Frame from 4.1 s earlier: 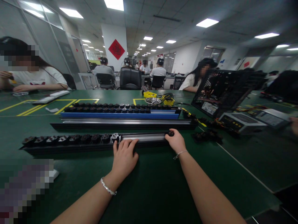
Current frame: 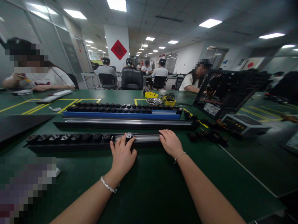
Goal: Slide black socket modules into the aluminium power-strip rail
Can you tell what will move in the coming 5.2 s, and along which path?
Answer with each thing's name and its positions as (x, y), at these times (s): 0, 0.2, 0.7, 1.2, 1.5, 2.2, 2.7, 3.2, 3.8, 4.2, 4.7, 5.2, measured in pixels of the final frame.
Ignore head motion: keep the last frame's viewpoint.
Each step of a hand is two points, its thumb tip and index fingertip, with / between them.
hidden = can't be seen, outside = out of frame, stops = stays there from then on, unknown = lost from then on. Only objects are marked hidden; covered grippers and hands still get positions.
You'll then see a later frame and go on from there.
black socket module: (129, 136) (130, 136) (132, 136) (133, 136) (136, 136) (138, 137) (138, 137) (141, 137) (146, 136) (149, 136) (151, 136) (153, 135)
right hand: (161, 135)/(159, 131) (161, 135)/(159, 131) (161, 135)/(159, 131) (161, 135)/(159, 131) (161, 135)/(159, 131) (154, 139)/(150, 134) (150, 146)/(142, 140) (151, 146)/(144, 140) (152, 144)/(148, 140) (153, 144)/(150, 140) (153, 142)/(153, 139) (150, 136)/(151, 134)

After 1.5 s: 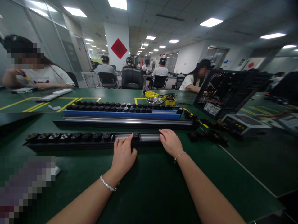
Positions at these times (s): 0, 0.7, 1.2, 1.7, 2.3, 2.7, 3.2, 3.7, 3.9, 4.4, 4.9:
black socket module: (136, 135) (138, 136) (138, 136) (142, 136) (146, 136) (149, 136) (151, 135) (154, 135) (154, 135) (157, 135) (159, 135)
right hand: (161, 135)/(159, 130) (154, 139)/(150, 134) (150, 146)/(142, 139) (151, 145)/(144, 139) (152, 144)/(148, 139) (153, 143)/(150, 140) (154, 141)/(153, 139) (150, 135)/(151, 134) (151, 135)/(152, 134) (154, 135)/(154, 134) (156, 135)/(157, 135)

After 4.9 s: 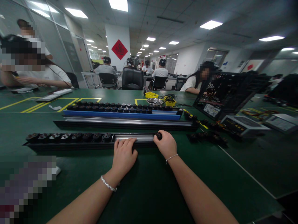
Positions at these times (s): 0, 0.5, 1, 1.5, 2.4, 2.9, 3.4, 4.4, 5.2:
black socket module: (159, 136) (160, 135) (163, 135) (165, 135) (169, 134) (171, 133) (193, 132) hidden hidden
black socket module: (107, 137) (107, 137) (107, 137) (107, 137) (107, 137) (107, 137) (107, 137) (110, 137) (113, 136)
right hand: (157, 136)/(157, 135) (158, 135)/(159, 135) (161, 135)/(161, 135) (162, 135)/(164, 134) (167, 136)/(168, 130) (169, 135)/(170, 129) (189, 134)/(193, 130) (175, 137)/(174, 130) (157, 139)/(157, 133)

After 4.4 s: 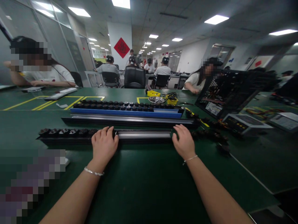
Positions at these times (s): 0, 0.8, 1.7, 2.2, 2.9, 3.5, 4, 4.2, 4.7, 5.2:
black socket module: (114, 133) (117, 132) (120, 132) (121, 132) (124, 132) (125, 132) stops
left hand: (117, 136)/(113, 127) (118, 134)/(117, 127) (121, 134)/(117, 127) (122, 134)/(118, 128) (124, 135)/(120, 128) (126, 135)/(123, 131) stops
right hand: (175, 134)/(174, 127) (158, 136)/(158, 130) (158, 137)/(157, 132) unknown

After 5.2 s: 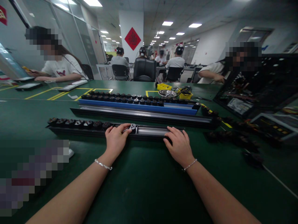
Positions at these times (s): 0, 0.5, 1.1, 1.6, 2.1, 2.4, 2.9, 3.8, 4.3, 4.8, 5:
black socket module: (133, 128) (134, 128) (134, 128) (136, 129) (137, 129) (138, 128) (139, 129) (143, 129) (144, 130) stops
left hand: (129, 129)/(130, 125) (132, 130)/(130, 125) (129, 128)/(130, 128) (129, 129)/(131, 129) (130, 129)/(133, 129) (131, 130)/(134, 130) (133, 131)/(135, 129) (136, 136)/(138, 130) (136, 137)/(139, 130) (137, 139)/(141, 131) (138, 139)/(141, 131)

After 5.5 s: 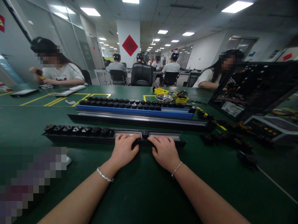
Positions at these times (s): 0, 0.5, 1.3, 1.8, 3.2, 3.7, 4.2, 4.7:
black socket module: (145, 134) (147, 134) (154, 134) (158, 134) (169, 135) (170, 135) (170, 135) (173, 135)
right hand: (154, 147)/(148, 138) (156, 146)/(150, 139) (160, 146)/(156, 139) (161, 145)/(160, 140) (167, 136)/(167, 132) (168, 137)/(168, 133) (168, 137)/(168, 132) (171, 137)/(171, 132)

